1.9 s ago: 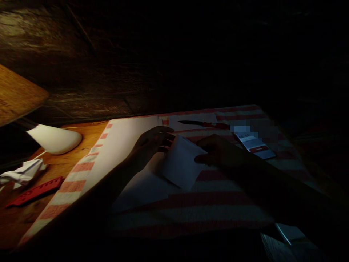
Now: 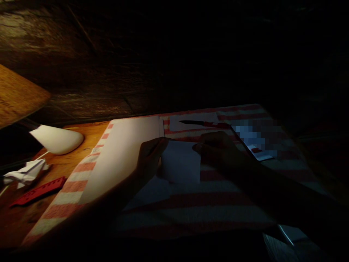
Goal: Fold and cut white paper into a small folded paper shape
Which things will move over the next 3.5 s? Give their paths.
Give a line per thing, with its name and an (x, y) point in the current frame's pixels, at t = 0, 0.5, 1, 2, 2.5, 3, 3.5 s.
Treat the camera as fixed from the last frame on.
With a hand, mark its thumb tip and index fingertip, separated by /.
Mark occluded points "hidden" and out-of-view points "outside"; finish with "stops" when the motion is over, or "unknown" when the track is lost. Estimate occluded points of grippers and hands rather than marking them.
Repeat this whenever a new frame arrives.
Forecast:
left hand: (169, 139)/(171, 150) (170, 140)/(170, 151) (172, 141)/(168, 153) (170, 140)/(165, 153) (173, 142)/(162, 159) (167, 141)/(157, 157) (171, 141)/(161, 159)
right hand: (192, 148)/(201, 155) (192, 149)/(204, 157) (193, 147)/(197, 154) (192, 149)/(194, 156) (194, 147)/(195, 151) (193, 146)/(199, 150) (197, 141)/(201, 147)

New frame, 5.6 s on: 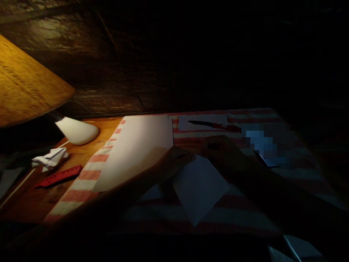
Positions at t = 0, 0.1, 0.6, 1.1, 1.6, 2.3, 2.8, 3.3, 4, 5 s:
small folded white paper: (199, 188) (197, 187) (202, 174) (200, 171) (203, 161) (199, 146) (200, 164) (192, 144) (198, 142) (202, 136)
left hand: (199, 157)/(187, 169) (199, 156)/(187, 168) (194, 154)/(185, 165) (191, 154)/(185, 164) (187, 147)/(181, 158) (184, 139)/(182, 153) (187, 144)/(190, 144) (180, 139)/(176, 136) (188, 150)/(182, 138) (183, 144)/(182, 150)
right hand: (196, 154)/(203, 157) (197, 153)/(204, 155) (204, 146)/(208, 147) (203, 144)/(207, 148) (207, 136)/(215, 142) (203, 137)/(218, 145) (200, 150)/(212, 154) (202, 144)/(206, 146) (207, 132)/(210, 136) (227, 119)/(206, 128)

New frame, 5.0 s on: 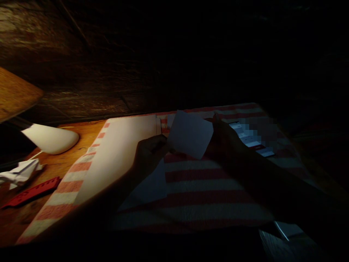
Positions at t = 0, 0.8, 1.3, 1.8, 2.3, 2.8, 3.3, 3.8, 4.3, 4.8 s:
small folded white paper: (190, 135) (184, 148) (183, 148) (184, 150) (183, 150) (183, 153) (186, 157) (185, 155) (185, 158) (184, 160)
left hand: (172, 144)/(172, 150) (177, 147)/(168, 137) (176, 147)/(166, 139) (178, 149)/(168, 140) (178, 149)/(169, 139) (174, 147)/(172, 137) (174, 147)/(173, 147) (172, 146)/(173, 145) (171, 148)/(173, 147) (167, 150)/(173, 147)
right hand: (214, 116)/(195, 126) (193, 142)/(194, 125) (193, 139)/(198, 130) (193, 137)/(198, 129) (191, 138)/(197, 133) (194, 139)/(192, 140) (192, 148)/(197, 149) (192, 148)/(193, 142) (191, 154)/(194, 146) (191, 160)/(188, 154)

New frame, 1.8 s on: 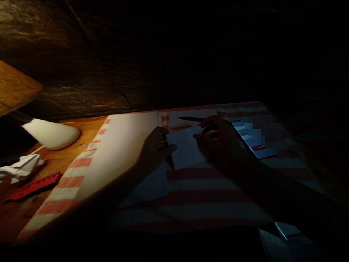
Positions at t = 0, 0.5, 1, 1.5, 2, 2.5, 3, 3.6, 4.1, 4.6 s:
small folded white paper: (186, 148) (185, 148) (185, 151) (187, 155) (187, 154) (186, 156) (186, 158) stops
left hand: (179, 147)/(169, 137) (179, 147)/(170, 137) (176, 145)/(174, 134) (176, 145)/(174, 145) (173, 143)/(174, 142) (172, 145)/(174, 145) (168, 148)/(174, 145) (167, 145)/(174, 144) (177, 150)/(178, 147) (177, 148)/(179, 143)
right hand: (195, 135)/(200, 127) (193, 136)/(199, 131) (196, 137)/(193, 138) (194, 147)/(199, 147) (193, 147)/(194, 141) (192, 152)/(196, 145) (193, 159)/(189, 152) (191, 170)/(186, 160) (190, 173)/(185, 163) (191, 169)/(182, 146)

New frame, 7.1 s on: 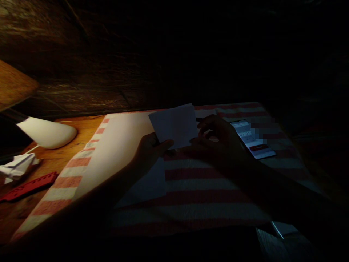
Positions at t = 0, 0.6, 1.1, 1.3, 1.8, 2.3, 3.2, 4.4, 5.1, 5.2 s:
small folded white paper: (175, 127) (176, 127) (175, 138) (176, 141) (186, 151) (185, 153) (188, 154) (189, 156) stops
left hand: (176, 141)/(172, 144) (165, 132)/(170, 132) (171, 135)/(167, 131) (171, 136)/(164, 131) (181, 148)/(174, 133) (173, 146)/(164, 122) (180, 155)/(180, 134) (181, 157)/(187, 147) (179, 154)/(177, 139) (180, 154)/(177, 135)
right hand: (191, 140)/(199, 132) (198, 139)/(201, 141) (198, 140)/(196, 143) (194, 145)/(196, 134) (194, 137)/(201, 130) (196, 143)/(197, 133) (198, 139)/(198, 131) (197, 140)/(191, 134) (190, 141)/(188, 141) (189, 141)/(188, 141)

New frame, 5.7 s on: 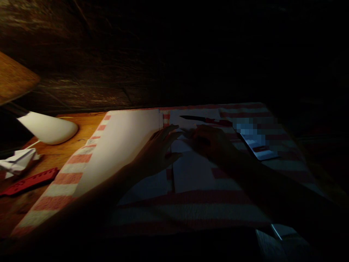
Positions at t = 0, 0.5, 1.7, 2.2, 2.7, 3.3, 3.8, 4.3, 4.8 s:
small folded white paper: (190, 158) (191, 152) (193, 161) (191, 161) (191, 162) (191, 161) (196, 157) (194, 157) (190, 150)
left hand: (180, 154)/(184, 134) (171, 149)/(185, 143) (177, 168)/(190, 154) (188, 171)/(185, 146) (186, 173)/(190, 149) (186, 174)/(191, 149) (175, 152)/(184, 149) (173, 145)/(172, 129) (170, 138)/(165, 124)
right hand: (196, 142)/(192, 144) (202, 138)/(194, 133) (199, 162)/(202, 161) (190, 155)/(194, 151) (187, 155)/(193, 150) (188, 155)/(195, 151) (199, 147)/(202, 149) (204, 155)/(205, 150) (203, 142)/(201, 135)

